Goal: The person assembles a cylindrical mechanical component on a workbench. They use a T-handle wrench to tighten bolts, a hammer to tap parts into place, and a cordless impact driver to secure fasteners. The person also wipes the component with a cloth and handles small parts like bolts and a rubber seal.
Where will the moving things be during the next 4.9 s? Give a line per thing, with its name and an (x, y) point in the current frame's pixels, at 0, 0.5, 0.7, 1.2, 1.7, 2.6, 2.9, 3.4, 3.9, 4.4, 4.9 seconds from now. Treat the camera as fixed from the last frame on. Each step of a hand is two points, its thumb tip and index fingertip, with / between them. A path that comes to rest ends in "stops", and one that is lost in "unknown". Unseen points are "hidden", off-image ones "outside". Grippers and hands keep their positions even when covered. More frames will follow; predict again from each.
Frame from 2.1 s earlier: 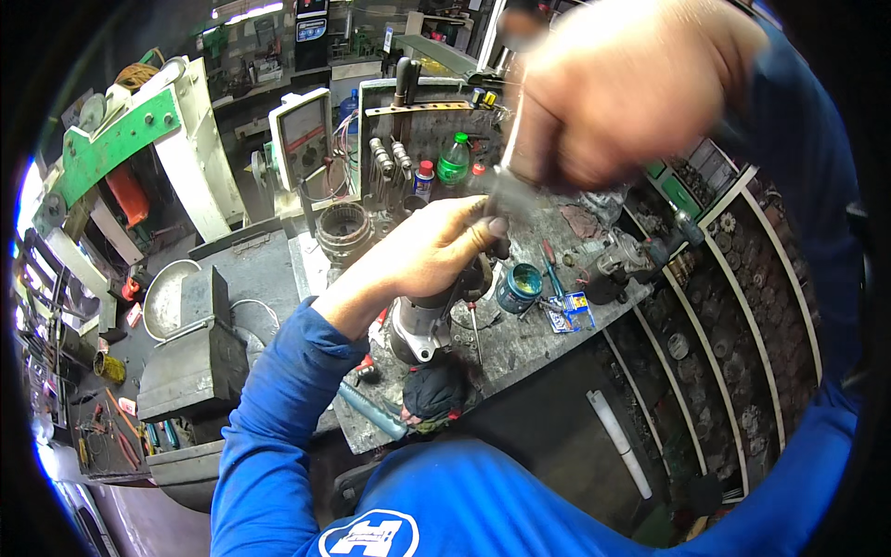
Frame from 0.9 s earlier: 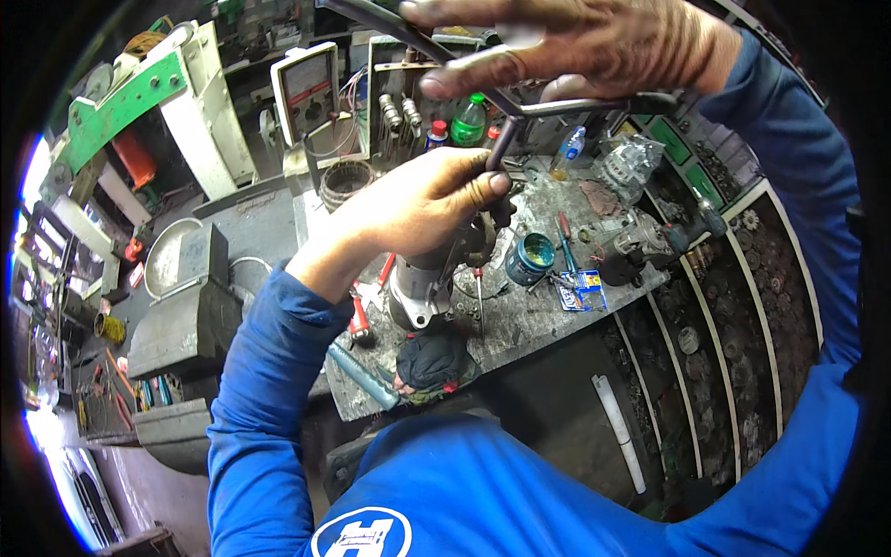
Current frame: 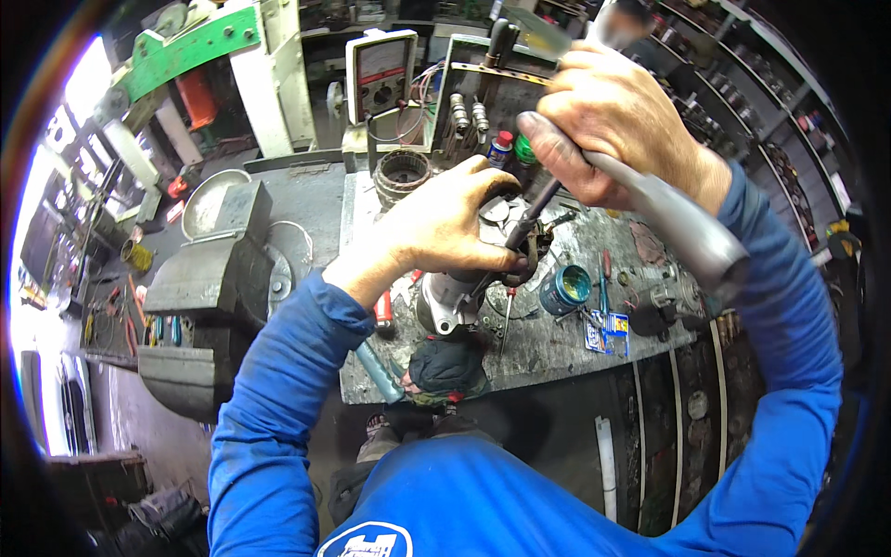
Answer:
starter motor with silver end cap: (471, 272) (472, 264) (471, 260) (469, 257) (473, 254) (470, 257) (466, 262) (466, 263) (464, 257) (496, 268) (513, 267)
three-way T-handle socket wrench: (574, 156) (631, 138) (631, 109) (531, 100) (493, 107) (478, 88) (486, 112) (430, 98) (515, 92) (540, 93) (551, 96)
left hand: (510, 262)/(505, 180) (513, 272)/(501, 136) (485, 244)/(472, 156) (494, 216)/(470, 168) (484, 178)/(475, 173) (491, 162)/(486, 172) (474, 180)/(464, 185) (467, 185)/(458, 196) (386, 258)/(366, 207) (477, 320)/(440, 267) (480, 319)/(447, 270)
right hand: (530, 130)/(572, 134) (583, 93)/(619, 116) (571, 59)/(609, 74) (491, 104)/(496, 85) (458, 105)/(443, 77) (481, 77)/(492, 71) (451, 106)/(486, 95) (438, 125)/(444, 89) (456, 107)/(467, 78) (490, 77)/(524, 82) (501, 77)/(543, 91)

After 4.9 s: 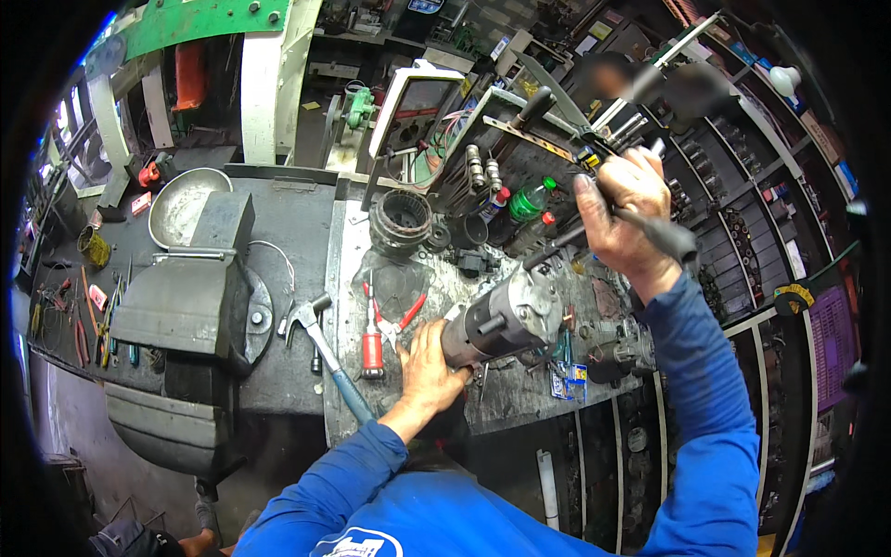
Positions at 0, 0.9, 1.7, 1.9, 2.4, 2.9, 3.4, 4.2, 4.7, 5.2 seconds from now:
starter motor with silver end cap: (501, 323) (509, 342) (480, 305) (474, 298) (484, 298) (489, 293) (488, 291) (499, 307) (487, 296) (470, 302)
three-way T-handle socket wrench: (617, 212) (624, 219) (659, 297) (657, 299) (636, 276) (645, 269) (636, 275) (656, 287) (650, 274) (677, 255)
left hand: (467, 370)/(440, 321) (470, 381)/(443, 329) (479, 363)/(429, 312) (471, 349)/(428, 311) (472, 348)/(432, 307) (479, 347)/(439, 306) (469, 349)/(434, 302) (471, 361)/(446, 310) (468, 354)/(444, 305) (457, 360)/(459, 320)
right hand: (578, 179)/(611, 204) (594, 170)/(614, 206) (637, 266)/(648, 272) (622, 310)/(631, 270) (600, 287)/(627, 256) (610, 233)/(626, 253) (597, 267)/(624, 252) (629, 245)/(655, 279) (612, 243)/(636, 261) (659, 219)/(670, 243)

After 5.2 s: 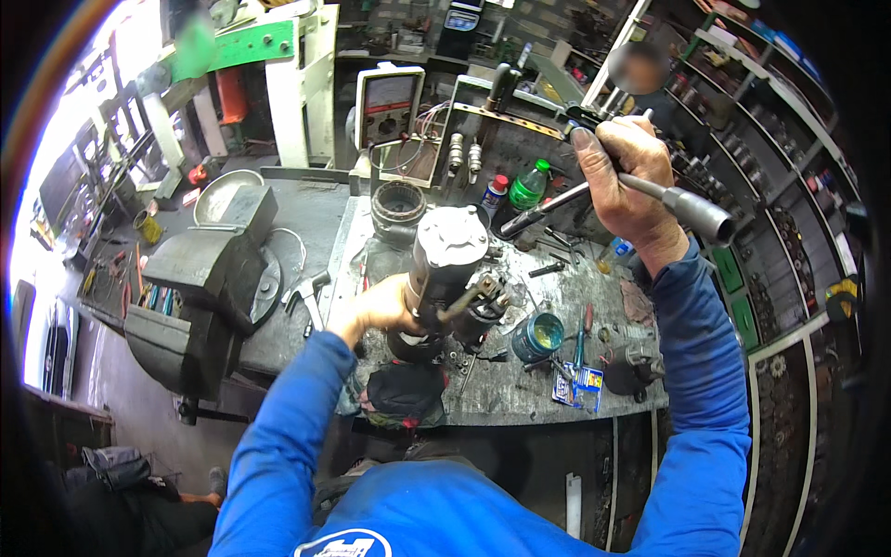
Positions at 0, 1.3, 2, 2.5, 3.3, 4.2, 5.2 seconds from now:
starter motor with silver end cap: (445, 278) (451, 282) (458, 280) (456, 285) (436, 273) (434, 263) (443, 266)
three-way T-handle socket wrench: (615, 178) (376, 134) (348, 115) (346, 122) (602, 387) (613, 178) (489, 111)
left hand: (426, 335)/(438, 298) (428, 331)/(431, 266) (441, 340)/(426, 283) (434, 340)/(427, 285) (461, 356)/(396, 299) (418, 327)/(398, 291) (432, 338)/(409, 284)
right hand: (568, 133)/(607, 168) (438, 167)/(463, 155) (463, 153)/(486, 171) (450, 153)/(461, 154) (603, 380)/(574, 388) (519, 174)/(546, 166) (518, 159)/(541, 180)

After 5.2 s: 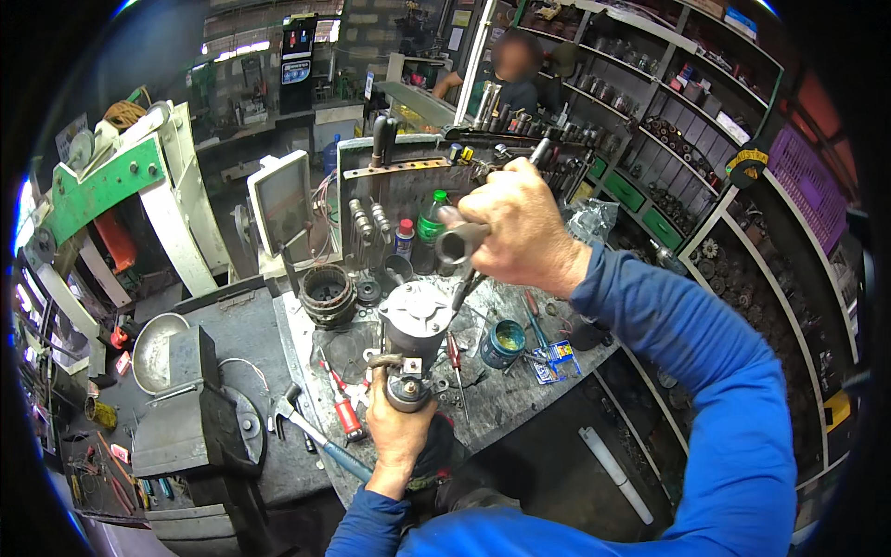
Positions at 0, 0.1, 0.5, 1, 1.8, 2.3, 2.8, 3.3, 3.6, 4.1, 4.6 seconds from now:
starter motor with silver end cap: (415, 338) (413, 338) (414, 334) (400, 351) (400, 361) stops
three-way T-handle socket wrench: (476, 237) (480, 243) (470, 206) (538, 343) (506, 295) (530, 325) stops
red-handled screwdriver: (457, 365) (457, 365) (457, 365) (457, 365) (453, 363) (455, 365) (481, 387) (507, 371) (447, 185) (426, 181) (418, 184)
left hand: (427, 397)/(383, 363) (429, 397)/(382, 362) (427, 392)/(385, 355) (379, 410)/(371, 378) (459, 395)/(439, 397) (449, 397)/(437, 390) (470, 413)/(462, 412) (488, 403)/(483, 390) (452, 254)/(441, 243) (429, 250)/(425, 241) (428, 252)/(423, 245)
right hand: (450, 224)/(475, 233) (453, 226)/(474, 232) (446, 219)/(469, 213) (542, 341)/(539, 337) (508, 297)/(506, 291) (505, 309)/(503, 308) (487, 339)/(468, 364) (566, 287)/(500, 339) (486, 71)/(470, 92) (449, 84)/(433, 95) (436, 68)/(418, 81)

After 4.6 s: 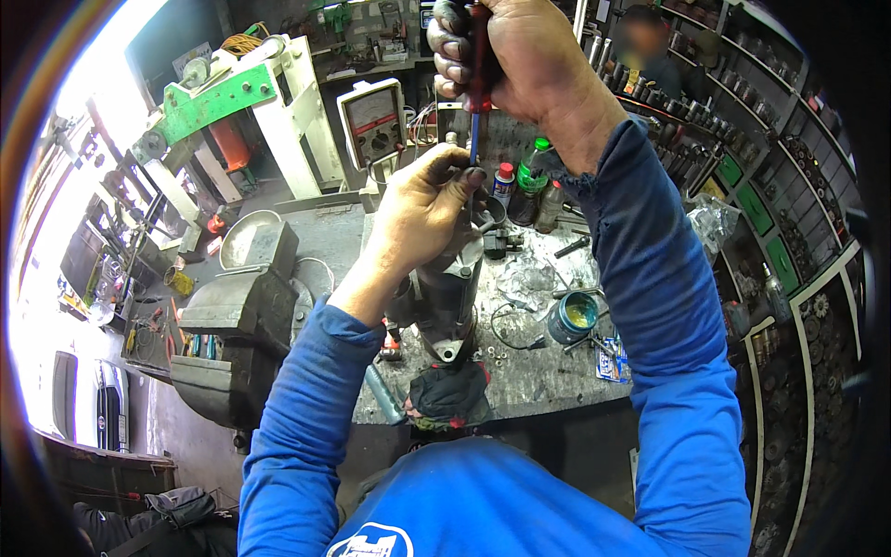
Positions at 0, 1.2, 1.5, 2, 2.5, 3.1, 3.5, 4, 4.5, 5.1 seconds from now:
red-handled screwdriver: (477, 109) (437, 107) (457, 117) (481, 140) (490, 148) (501, 158) (442, 153) (435, 167) hidden hidden
grey rag: (532, 283) (527, 274) (589, 147) (501, 17) (492, 123) (501, 76) (442, 48) (425, 65) (445, 53) (392, 16)
left hand: (476, 176)/(475, 170) (469, 183)/(461, 186) (475, 190)/(460, 194) (482, 201)/(490, 163) (520, 218)/(516, 191) (494, 209)/(497, 174) (451, 206)/(446, 200) (448, 218)/(446, 200) (429, 229)/(423, 223) (390, 271)/(400, 259)
right hand: outside/(448, 2) (530, 263)/(531, 258) (602, 137)/(587, 132) outside (523, 61)/(510, 71) (516, 40)/(511, 38) outside outside/(408, 4) outside/(371, 11) (320, 11)/(348, 50)

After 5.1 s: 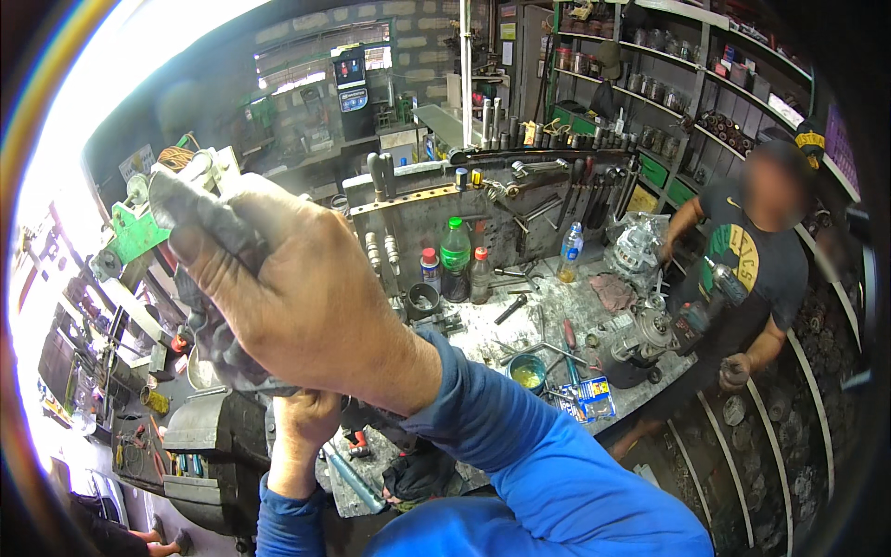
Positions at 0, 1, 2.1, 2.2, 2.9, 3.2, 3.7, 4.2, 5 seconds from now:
grey rag: (216, 278) (265, 291) (328, 226) (352, 221) (430, 469) hidden hidden hidden hidden
left hand: (333, 384)/(339, 372) (374, 369)/(355, 360) (346, 341)/(351, 325) (354, 342)/(353, 318) (428, 492)/(418, 471) (361, 526)/(353, 513) (364, 519)/(357, 511) (366, 521)/(357, 514) (377, 529)/(365, 521)
right hand: (186, 240)/(224, 246) (236, 254)/(190, 252) (316, 164)/(286, 172) (358, 147)/(324, 160) (482, 245)/(502, 235) (485, 149)/(480, 139) (485, 152)/(479, 141) (484, 152)/(477, 145) (479, 129)/(484, 126)

